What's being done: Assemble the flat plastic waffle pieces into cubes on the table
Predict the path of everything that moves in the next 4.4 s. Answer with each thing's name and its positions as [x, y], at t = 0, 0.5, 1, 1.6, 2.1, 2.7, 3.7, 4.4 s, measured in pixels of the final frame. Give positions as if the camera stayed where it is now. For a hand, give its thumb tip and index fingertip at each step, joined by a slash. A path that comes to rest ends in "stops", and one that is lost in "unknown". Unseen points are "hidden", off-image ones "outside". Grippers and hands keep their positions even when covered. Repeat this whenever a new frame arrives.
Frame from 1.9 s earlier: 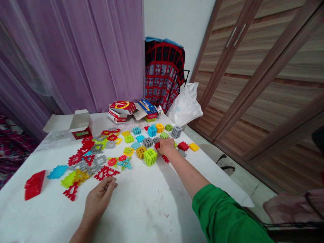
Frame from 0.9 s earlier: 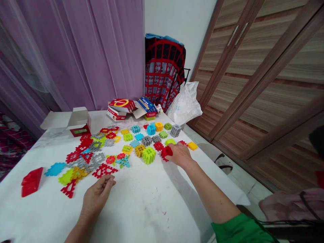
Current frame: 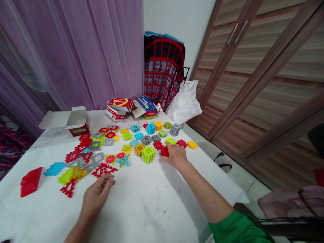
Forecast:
red square waffle piece: [158, 144] [158, 144] [157, 144] [157, 143] [167, 148] [166, 150] [165, 153] [165, 153]
red square waffle piece: hidden hidden hidden hidden [158, 146] [158, 146] [155, 146] [165, 142]
right hand: [162, 156]/[167, 145] [163, 155]/[168, 146] [158, 145]/[161, 142] [157, 145]/[160, 141] [168, 152]/[170, 147] [166, 154]/[170, 151] [156, 149]/[156, 143] [166, 146]/[168, 144]

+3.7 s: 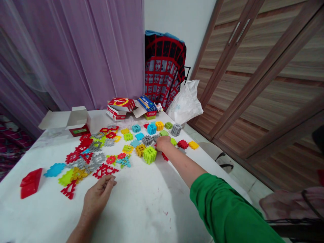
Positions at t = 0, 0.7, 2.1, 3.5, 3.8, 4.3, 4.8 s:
red square waffle piece: [156, 146] [167, 143] [165, 145] stops
right hand: [157, 149]/[157, 143] [167, 146]/[169, 144] [180, 164]/[176, 168] [167, 154]/[164, 157] [165, 152]/[163, 155] [168, 155]/[165, 158] [164, 156]/[160, 157]

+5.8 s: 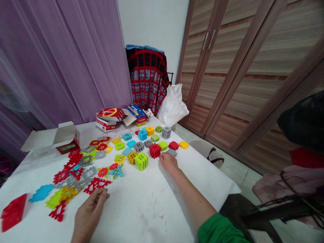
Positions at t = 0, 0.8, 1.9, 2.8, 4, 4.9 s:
red triangular waffle piece: [92, 186] [92, 186] [92, 186] [91, 196] [85, 194] [85, 194]
left hand: [106, 192]/[106, 192] [105, 192]/[106, 191] [92, 190]/[94, 194] [100, 192]/[100, 182] [96, 171]/[98, 172] [72, 177]/[79, 176]
right hand: [162, 156]/[160, 158] [159, 159]/[156, 159] [111, 176]/[105, 178] [115, 171]/[110, 174] [115, 169]/[109, 172] [106, 160]/[107, 157]

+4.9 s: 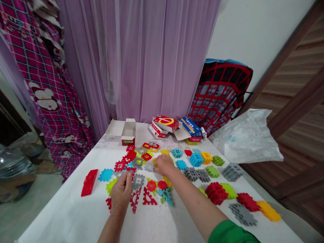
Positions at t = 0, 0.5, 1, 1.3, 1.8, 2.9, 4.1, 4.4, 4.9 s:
yellow waffle frame piece: [155, 163] [155, 163] [153, 165] [152, 165] [156, 163] [208, 151] [206, 153] stops
right hand: [155, 169]/[155, 165] [160, 160]/[157, 157] [154, 170]/[155, 163] [153, 171]/[155, 165] [158, 170]/[155, 159] [214, 157]/[204, 145] [211, 159]/[201, 148] [214, 155]/[205, 148] [179, 162]/[174, 162]

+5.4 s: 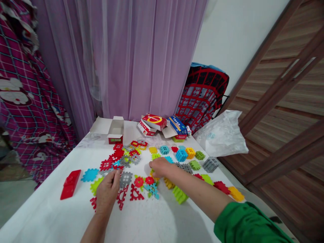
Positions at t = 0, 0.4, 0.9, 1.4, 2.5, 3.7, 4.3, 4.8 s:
yellow waffle frame piece: [154, 174] [156, 176] [157, 174] [150, 163] [146, 164] [190, 148] stops
small lime green piece: [149, 164] [144, 159] stops
right hand: [154, 176]/[152, 169] [154, 170]/[149, 165] [157, 169]/[154, 169] [155, 163]/[153, 164] [150, 169]/[146, 161] [195, 152]/[187, 144] [197, 150]/[187, 144] [160, 160]/[152, 153]

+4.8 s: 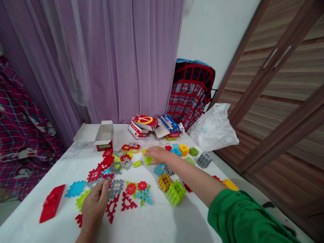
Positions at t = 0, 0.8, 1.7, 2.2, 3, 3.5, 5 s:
gray square waffle piece: [126, 164] [126, 164] [126, 164] [126, 164] [130, 165] [137, 168] [132, 174]
right hand: [153, 162]/[145, 156] [150, 165]/[142, 160] [151, 166]/[143, 162] [146, 160]/[142, 160] [129, 171]/[124, 164] [139, 160]/[134, 159] [128, 176]/[137, 167]

